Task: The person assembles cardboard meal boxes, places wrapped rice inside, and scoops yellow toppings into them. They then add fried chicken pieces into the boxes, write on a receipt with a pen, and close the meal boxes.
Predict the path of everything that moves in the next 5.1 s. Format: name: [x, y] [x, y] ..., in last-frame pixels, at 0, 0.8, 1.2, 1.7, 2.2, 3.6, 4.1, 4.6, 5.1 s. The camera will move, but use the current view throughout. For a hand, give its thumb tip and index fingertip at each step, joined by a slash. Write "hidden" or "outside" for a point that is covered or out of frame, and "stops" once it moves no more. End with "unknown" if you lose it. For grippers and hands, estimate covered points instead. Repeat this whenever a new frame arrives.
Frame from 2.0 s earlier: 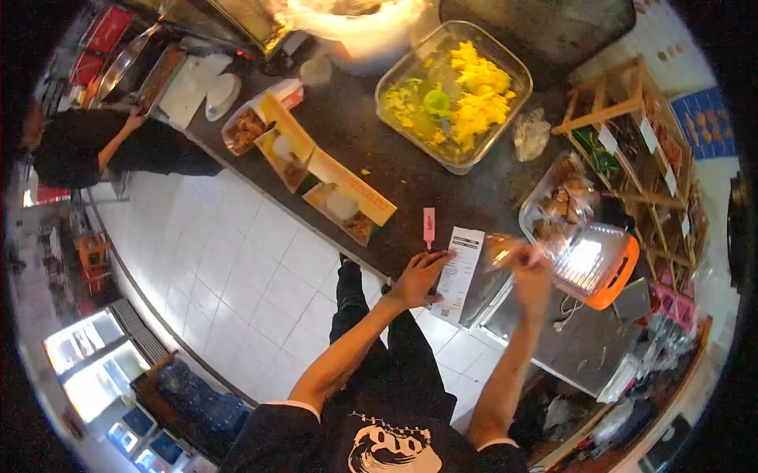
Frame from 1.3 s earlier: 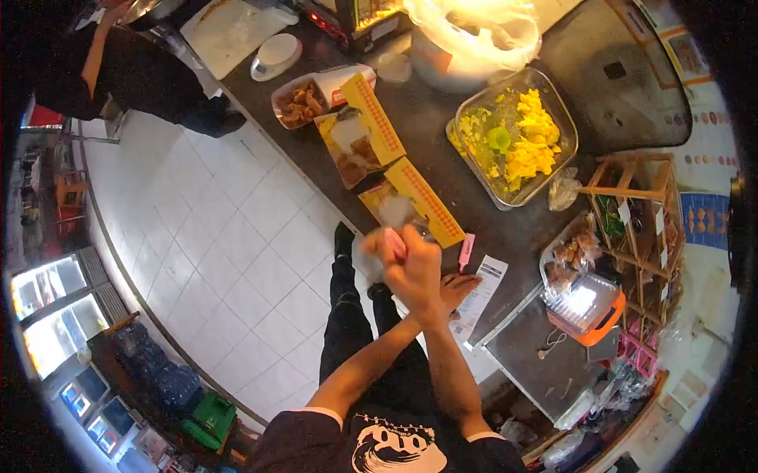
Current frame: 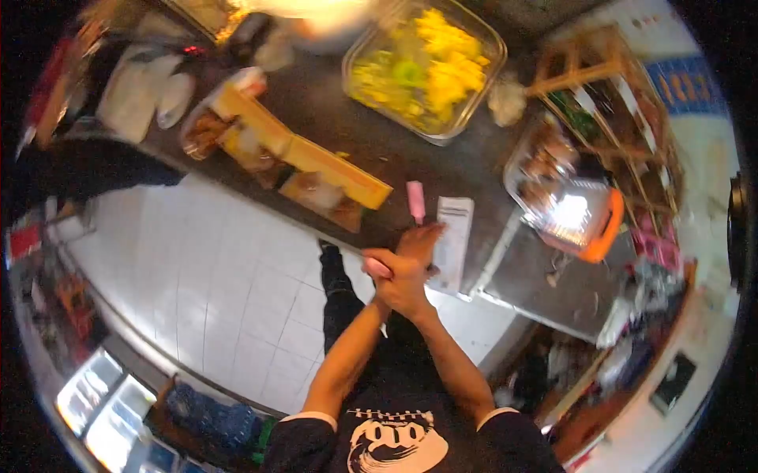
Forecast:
pink pen: [378, 267] [457, 287] [458, 287] [495, 249] stops
large yellow and white meal box: [334, 187] [334, 187] [334, 187] [334, 187] [328, 185] [378, 212] [388, 196] [381, 225] [385, 224]
left hand: [437, 268]/[442, 225] [452, 272]/[452, 227] [451, 272]/[454, 227] [450, 274]/[456, 234] [259, 194]/[252, 184] [361, 200]/[353, 183] [359, 183]/[353, 159] [340, 215]/[354, 199] [348, 228]/[337, 192]
right hand: [377, 259]/[375, 253] [463, 279]/[467, 277] [465, 279]/[470, 277] [491, 267]/[491, 270] [351, 218]/[368, 206] [426, 227]/[449, 211] [439, 202]/[456, 182] [424, 256]/[429, 230] [419, 248]/[443, 232]

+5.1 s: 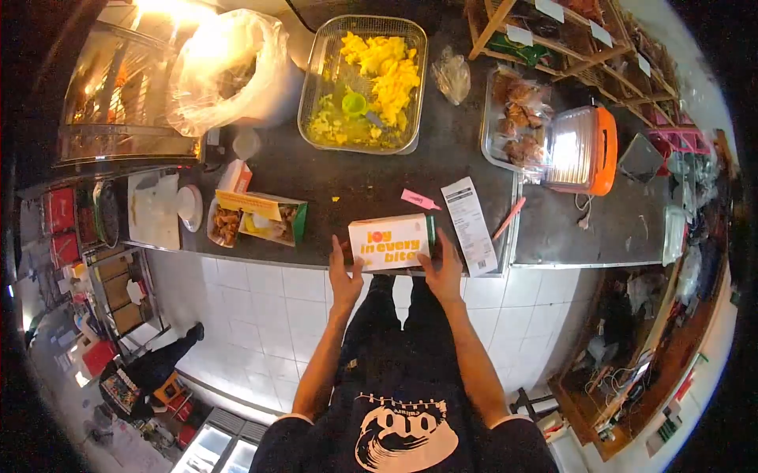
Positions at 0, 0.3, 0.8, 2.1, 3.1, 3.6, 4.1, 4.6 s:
large yellow and white meal box: [391, 242] [394, 245] [387, 241] [479, 261] [536, 209] [415, 232] [402, 226] [402, 226]
left hand: [360, 259]/[337, 235] [376, 274]/[371, 226] [369, 250]/[356, 228] [478, 291]/[461, 274] [509, 245]/[497, 218] [366, 280]/[378, 254] [378, 236]/[351, 224] [244, 235]/[236, 231]
right hand: [422, 255]/[439, 232] [419, 265]/[438, 222] [412, 265]/[409, 223] [623, 135]/[617, 137] [581, 253]/[579, 247] [403, 240]/[403, 234] [358, 256]/[364, 258] [309, 224]/[322, 217]

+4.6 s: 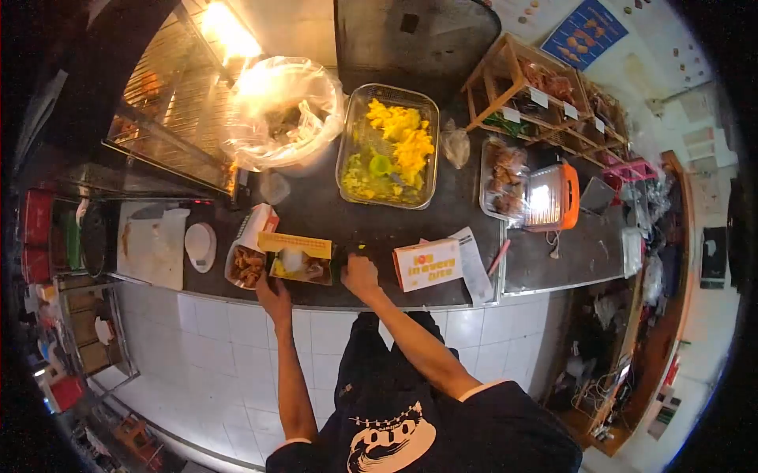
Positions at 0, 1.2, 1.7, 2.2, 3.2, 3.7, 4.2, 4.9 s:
large yellow and white meal box: [428, 265] [413, 279] [414, 266] stops
large yellow and white meal box: [297, 258] [306, 261] [303, 260] [421, 260] [439, 261] [431, 267] [427, 268] [449, 285]
left hand: [277, 277]/[266, 273] [284, 280]/[282, 280] [284, 277]/[283, 274] [382, 267]/[381, 265] [397, 260]/[403, 245] [397, 283]/[403, 262] [400, 281]/[386, 257] [422, 307]/[417, 292]
right hand: [341, 268]/[351, 262] [425, 299]/[438, 259] [343, 265]/[346, 261] [450, 271]/[452, 267] [483, 271]/[483, 252] [460, 288]/[465, 274] [453, 283]/[456, 275] [484, 291]/[480, 281]

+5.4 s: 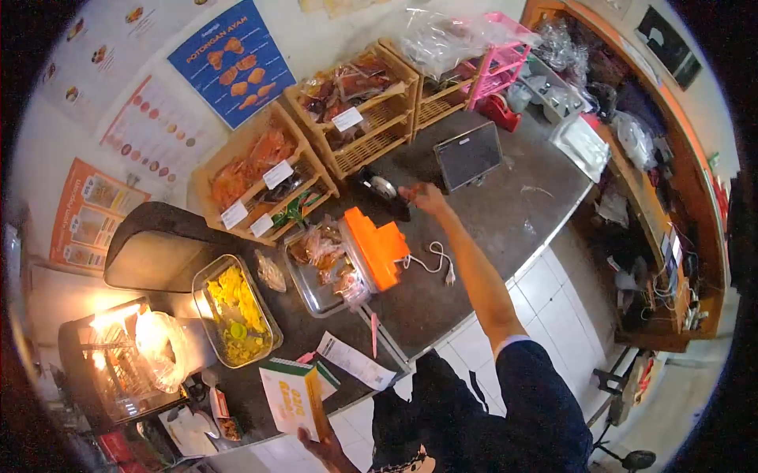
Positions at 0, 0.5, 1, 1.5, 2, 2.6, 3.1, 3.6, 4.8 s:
large yellow and white meal box: [294, 400] [307, 402] [284, 385] [249, 395] [243, 409] [258, 409] [308, 389] stops
small fried chicken box: [224, 416] [224, 416] [224, 416] [224, 416] [224, 416] [224, 416] [224, 416] [230, 411] [244, 420]
left hand: [298, 428]/[296, 414] [312, 430]/[311, 417] [283, 420]/[287, 404] [242, 426]/[246, 410] [227, 438]/[238, 425] [252, 434]/[262, 426] [290, 411]/[273, 402] [224, 431]/[225, 430] [232, 425]/[234, 425]
right hand: [406, 190]/[415, 189] [419, 202]/[425, 202] [439, 219]/[446, 221] [260, 443]/[267, 441] [252, 426]/[253, 423] [251, 419]/[258, 382] [319, 392]/[324, 374] [222, 419]/[233, 407] [251, 420]/[238, 417]

